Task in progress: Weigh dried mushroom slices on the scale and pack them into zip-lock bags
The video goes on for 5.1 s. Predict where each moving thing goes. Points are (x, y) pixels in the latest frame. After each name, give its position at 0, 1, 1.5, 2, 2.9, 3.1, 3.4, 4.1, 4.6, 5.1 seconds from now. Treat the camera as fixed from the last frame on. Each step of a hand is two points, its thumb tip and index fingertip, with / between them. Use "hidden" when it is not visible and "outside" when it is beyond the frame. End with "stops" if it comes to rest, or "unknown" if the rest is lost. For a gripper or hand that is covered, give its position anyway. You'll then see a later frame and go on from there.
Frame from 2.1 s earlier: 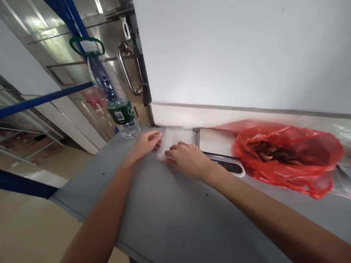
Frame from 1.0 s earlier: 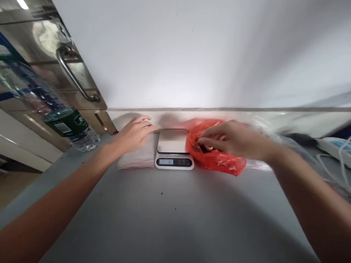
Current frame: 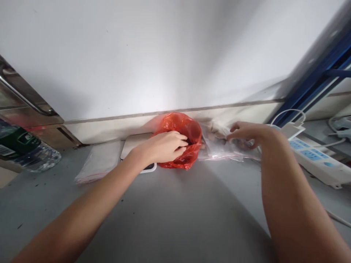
clear zip-lock bag: (228, 137) (189, 136) (143, 138) (139, 142) (141, 140) (141, 139) (141, 140) (147, 123) (158, 125) (173, 108)
left hand: (181, 145)/(185, 149) (159, 130)/(171, 123) (135, 125)/(132, 129) (159, 146)/(156, 156) (151, 146)/(147, 160) (153, 149)/(150, 161) (144, 144)/(143, 153) (136, 120)/(136, 115) (147, 103)/(147, 109) (173, 98)/(173, 96)
right hand: (227, 139)/(230, 134) (184, 127)/(188, 125) (164, 138)/(172, 144) (149, 148)/(163, 149) (151, 147)/(164, 150) (152, 148)/(165, 151) (157, 142)/(174, 142) (149, 143)/(150, 99) unknown

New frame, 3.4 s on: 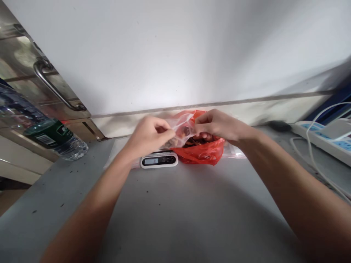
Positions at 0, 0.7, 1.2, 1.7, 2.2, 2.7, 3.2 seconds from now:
clear zip-lock bag: (178, 131) (180, 115) (187, 118) (205, 101) (204, 102) (168, 121) (116, 154)
left hand: (172, 136)/(171, 146) (162, 113)/(160, 108) (173, 96)/(173, 102) (204, 89)/(204, 86) (205, 88)/(206, 86) (121, 124)/(124, 130) (96, 148)/(102, 146)
right hand: (185, 135)/(204, 136) (182, 136)/(178, 90) unknown

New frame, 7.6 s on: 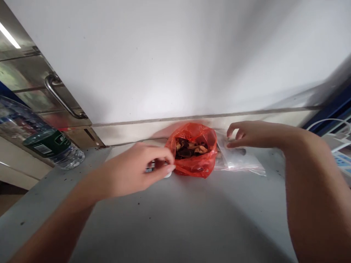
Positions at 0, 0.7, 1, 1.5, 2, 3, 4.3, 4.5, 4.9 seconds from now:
clear zip-lock bag: (240, 156) (244, 149) (251, 126) (176, 130) (173, 145) (171, 145) (168, 140) (167, 142) (170, 130)
left hand: (180, 163)/(178, 171) (200, 159)/(194, 166) (192, 133)/(190, 131) (162, 125)/(156, 125) (178, 146)/(170, 153) (171, 149)/(167, 156) (165, 140)/(164, 148) (171, 140)/(170, 150) (161, 117)/(160, 114)
right hand: (227, 145)/(229, 143) (245, 149)/(243, 143) (246, 108)/(244, 91) (184, 122)/(199, 130) (181, 146)/(196, 147) (178, 149)/(180, 152) (186, 139)/(184, 138) (179, 146)/(179, 153) (175, 145)/(169, 114)

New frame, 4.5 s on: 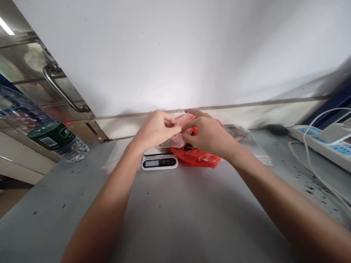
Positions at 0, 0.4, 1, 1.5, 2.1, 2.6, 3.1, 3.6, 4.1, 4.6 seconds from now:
clear zip-lock bag: (175, 131) (179, 120) (201, 121) (213, 109) (205, 105) (172, 112) (116, 153) (120, 154) stops
left hand: (179, 129)/(179, 140) (168, 107)/(167, 104) (184, 106)/(182, 105) (204, 98)/(205, 94) (188, 97)/(183, 106) (136, 140)/(133, 143) (116, 142)/(119, 145) (117, 140)/(121, 138) (133, 149)/(139, 145) (137, 146)/(140, 139)
right hand: (187, 136)/(187, 143) (183, 135)/(177, 103) (229, 133)/(228, 136) (223, 137)/(218, 131) (217, 106)/(230, 106) (185, 104)/(185, 106) (122, 153)/(120, 160) (126, 168)/(124, 161) (135, 164)/(136, 168) (139, 171)/(139, 176)

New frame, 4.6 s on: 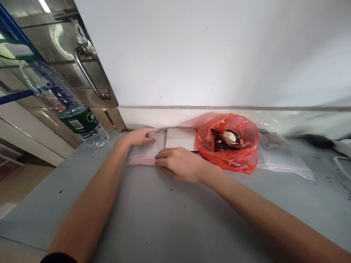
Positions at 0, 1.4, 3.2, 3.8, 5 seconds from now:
clear zip-lock bag: (282, 153) (322, 138) (219, 147) (222, 140) (252, 99)
left hand: (158, 139)/(159, 132) (256, 141)/(246, 140) (226, 147)/(220, 157) (216, 131)/(213, 139) (241, 79)/(241, 87)
right hand: (162, 165)/(160, 171) (316, 128)/(316, 125) (225, 140)/(242, 145) (227, 138)/(226, 145) (265, 135)/(248, 128)

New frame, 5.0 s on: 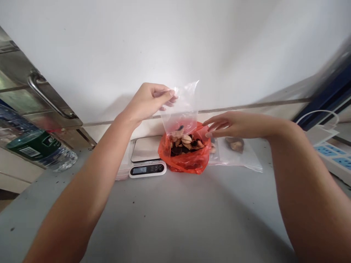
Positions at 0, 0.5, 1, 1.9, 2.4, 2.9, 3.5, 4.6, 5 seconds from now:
clear zip-lock bag: (180, 111) (176, 101) (136, 139) (109, 163) stops
clear zip-lock bag: (240, 151) (240, 151) (240, 151) (240, 151) (240, 151) (240, 151) (240, 151) (237, 125) (185, 148)
left hand: (174, 95)/(175, 101) (155, 87)/(159, 94) (110, 128)/(115, 139) (117, 159)/(125, 152) (112, 157)/(126, 151) (168, 140)/(168, 148) (156, 130)/(159, 127) (186, 140)/(187, 134) (174, 123)/(174, 118)
right hand: (203, 138)/(198, 132) (189, 123)/(194, 125) unknown

